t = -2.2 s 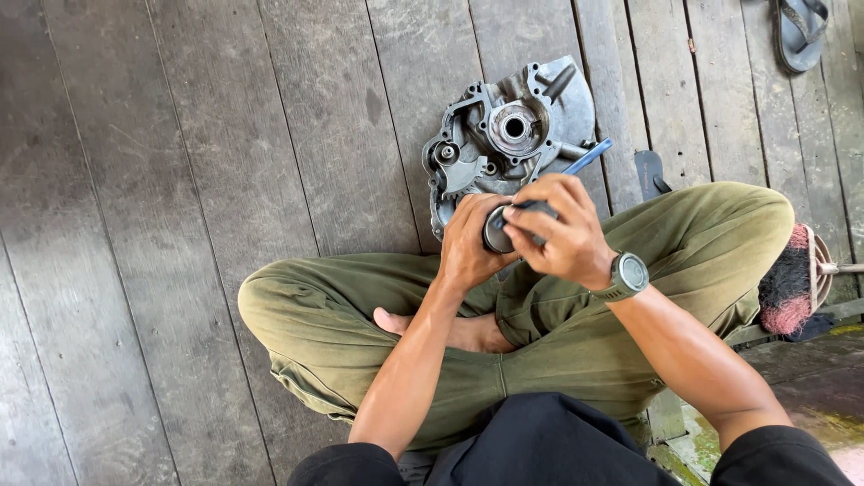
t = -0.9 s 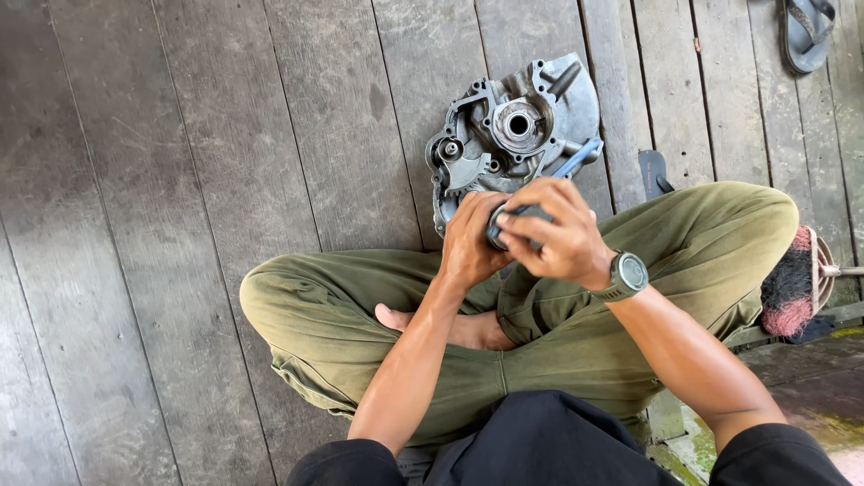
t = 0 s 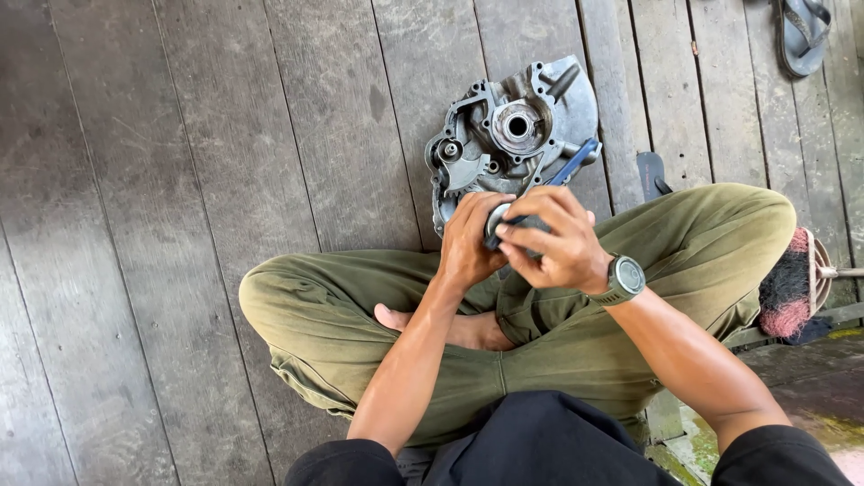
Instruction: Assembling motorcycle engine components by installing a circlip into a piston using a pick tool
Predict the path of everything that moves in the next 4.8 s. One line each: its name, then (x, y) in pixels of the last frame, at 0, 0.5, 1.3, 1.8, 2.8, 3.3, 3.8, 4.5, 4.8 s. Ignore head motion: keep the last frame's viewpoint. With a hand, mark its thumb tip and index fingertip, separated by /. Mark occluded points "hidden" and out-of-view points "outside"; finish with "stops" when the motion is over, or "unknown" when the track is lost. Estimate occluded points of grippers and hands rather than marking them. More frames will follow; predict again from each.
blue-handled pick tool: (548, 188) (545, 191) (547, 188) (553, 183) (553, 176) (552, 183) (546, 187) (561, 176) (541, 193)
left hand: (518, 230)/(512, 198) (518, 231)/(514, 197) (522, 232)/(512, 199) (525, 235)/(513, 200) (524, 235)/(509, 197) (523, 234)/(509, 197) (516, 229)/(510, 195) (519, 229)/(497, 192) (516, 224)/(497, 188)
right hand: (503, 239)/(500, 232) (501, 238)/(499, 232) (503, 232)/(500, 225) (504, 235)/(501, 225) (509, 212)/(505, 203) (505, 229)/(502, 222) (501, 234)/(500, 230) (515, 216)/(516, 210) (504, 236)/(503, 232)

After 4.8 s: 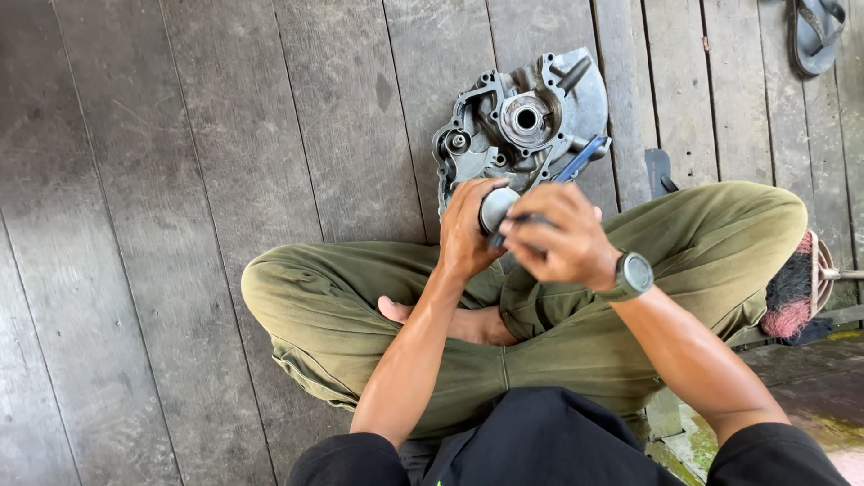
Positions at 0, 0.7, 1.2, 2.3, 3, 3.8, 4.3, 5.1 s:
blue-handled pick tool: (551, 188) (595, 155) (587, 157) (544, 192) (592, 159) (548, 187) stops
left hand: (523, 219)/(505, 181) (523, 215)/(499, 182) (521, 213)/(494, 179) (508, 208)/(492, 177) (525, 215)/(497, 180) (512, 215)/(500, 180) (521, 223)/(502, 182) (523, 222)/(500, 182)
right hand: (511, 231)/(511, 226) (548, 178)/(547, 171) (543, 186)/(543, 173) (504, 242)/(499, 234) (546, 185)/(545, 174) (508, 236)/(504, 227) (513, 227)/(512, 220) (513, 231)/(509, 220)

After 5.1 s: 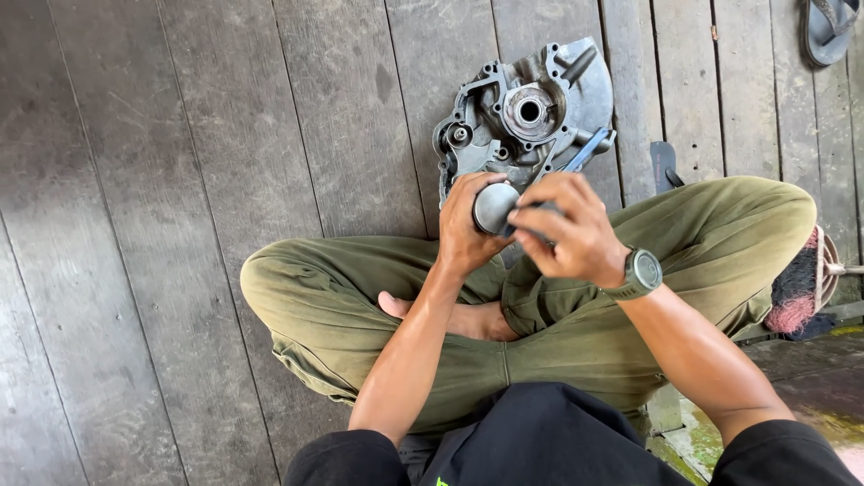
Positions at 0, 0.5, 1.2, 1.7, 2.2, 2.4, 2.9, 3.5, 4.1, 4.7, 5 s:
silver metal piston: (495, 208) (499, 207) (492, 206) (491, 207) (493, 207) (494, 207) (496, 208) (502, 213) (503, 213) (512, 220) (506, 215)
blue-handled pick tool: (556, 180) (546, 198) (589, 165) (584, 166) (585, 160) (582, 166) (600, 153) (574, 165) (549, 186) (586, 159) (556, 183)
left hand: (525, 218)/(502, 178) (518, 205)/(503, 177) (522, 210)/(492, 174) (522, 208)/(495, 174) (523, 209)/(496, 174) (525, 210)/(498, 175) (527, 211)/(499, 176) (529, 217)/(509, 180) (530, 218)/(517, 184) (543, 231)/(519, 188) (529, 220)/(518, 184)
right hand: (515, 229)/(511, 217) (504, 251)/(500, 245) (529, 200)/(529, 199) (531, 202)/(528, 194) (532, 198)/(529, 188) (531, 204)/(528, 191) (552, 180)/(553, 168) (530, 201)/(528, 191) (503, 235)/(499, 227) (537, 193)/(538, 186) (510, 227)/(513, 227)

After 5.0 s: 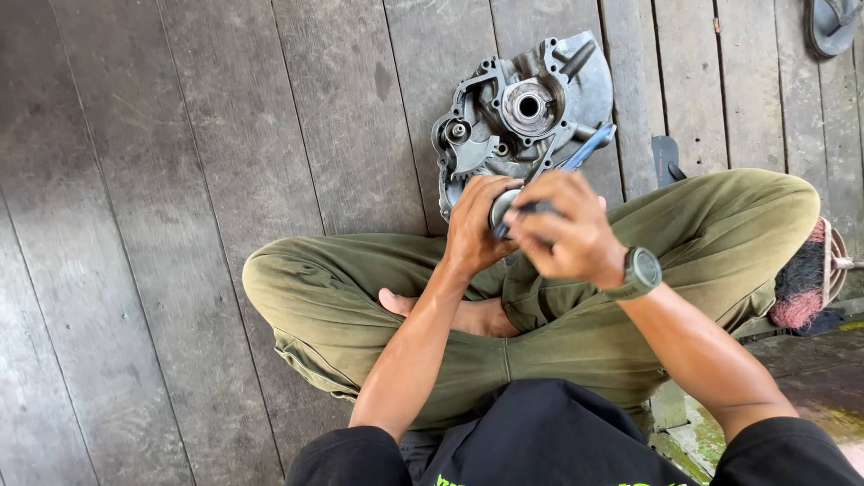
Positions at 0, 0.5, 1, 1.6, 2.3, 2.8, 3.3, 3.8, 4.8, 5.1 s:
blue-handled pick tool: (556, 178) (564, 169) (573, 165) (547, 190) (579, 155) (578, 161) (578, 161) (567, 165) (556, 177) (609, 139)
right hand: (510, 223)/(513, 224) (513, 212)/(517, 217) (523, 206)/(523, 203) (501, 239)/(503, 240) (530, 186)/(532, 186) (525, 194)/(528, 197) (523, 194)/(529, 198) (512, 208)/(513, 207) (508, 220)/(506, 220) (557, 159)/(558, 158)

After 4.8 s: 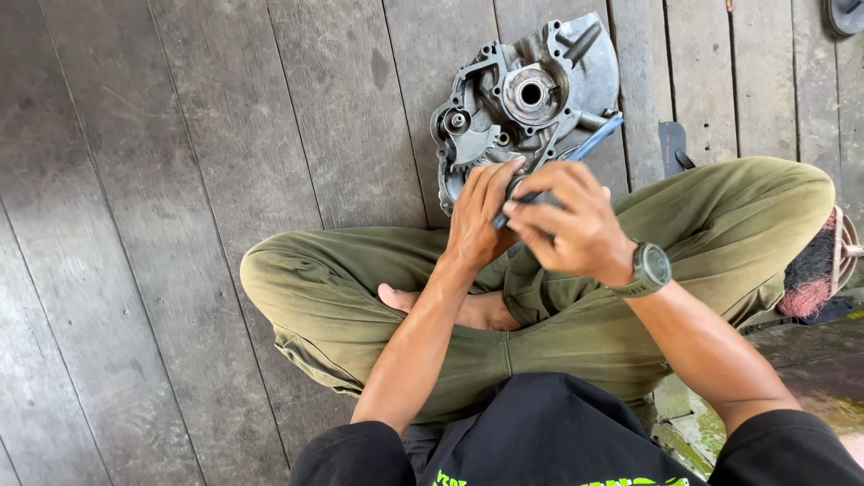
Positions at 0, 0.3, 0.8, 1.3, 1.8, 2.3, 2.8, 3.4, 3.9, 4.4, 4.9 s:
blue-handled pick tool: (562, 169) (619, 127) (608, 134) (603, 140) (593, 142) (569, 159) (572, 161) (584, 147) (568, 165) (580, 154) (562, 161)
left hand: (528, 201)/(523, 157) (523, 203)/(520, 165) (526, 196)/(520, 166) (528, 198)/(518, 164) (529, 201)/(514, 162) (530, 199)/(523, 160) (523, 194)/(521, 159) (532, 205)/(515, 171) (529, 198)/(518, 172) (544, 210)/(518, 171) (540, 212)/(522, 170)
right hand: (512, 214)/(510, 213) (564, 149)/(564, 148) (556, 160)/(556, 156) (545, 167)/(546, 166) (535, 172)/(536, 177) (518, 199)/(519, 202) (519, 199)/(522, 201) (530, 183)/(532, 187) (517, 210)/(520, 214) (526, 199)/(526, 201) (517, 208)/(516, 206)

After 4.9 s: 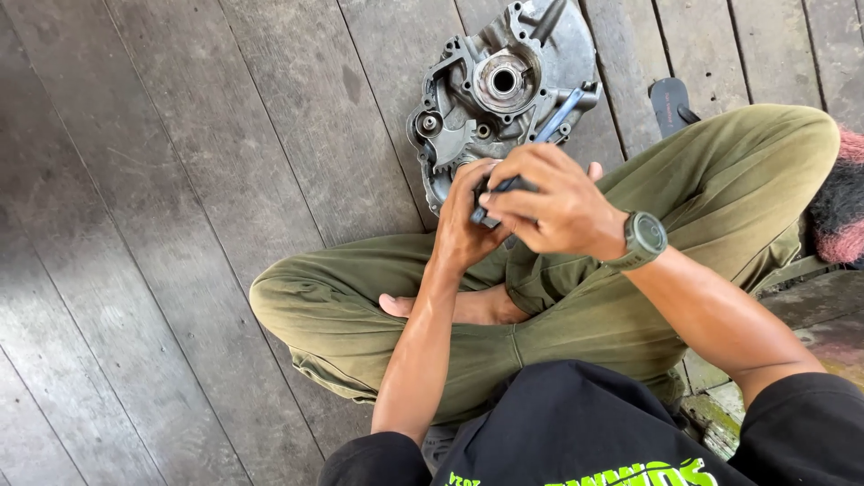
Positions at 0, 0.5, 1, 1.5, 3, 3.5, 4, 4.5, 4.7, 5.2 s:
silver metal piston: (487, 193) (487, 191) (491, 190) (496, 190) (505, 194) (504, 199) (502, 200) (500, 200) (496, 200) (486, 200)
blue-handled pick tool: (531, 151) (536, 149) (547, 143) (555, 131) (565, 127) (559, 130) (570, 120) (588, 108) (523, 163) (530, 159)
left hand: (523, 204)/(494, 166) (524, 208)/(488, 162) (518, 217)/(493, 161) (520, 215)/(492, 159) (530, 217)/(501, 162) (538, 223)/(501, 163) (533, 223)/(500, 171) (529, 223)/(503, 170) (529, 221)/(509, 175) (524, 221)/(500, 176)
right hand: (491, 207)/(492, 204) (492, 205)/(495, 206) (498, 195)/(505, 201) (508, 177)/(512, 182) (518, 169)/(519, 167) (514, 168)/(516, 171) (522, 158)/(523, 158) (536, 144)/(534, 144) (485, 223)/(488, 222) (490, 216)/(497, 216)

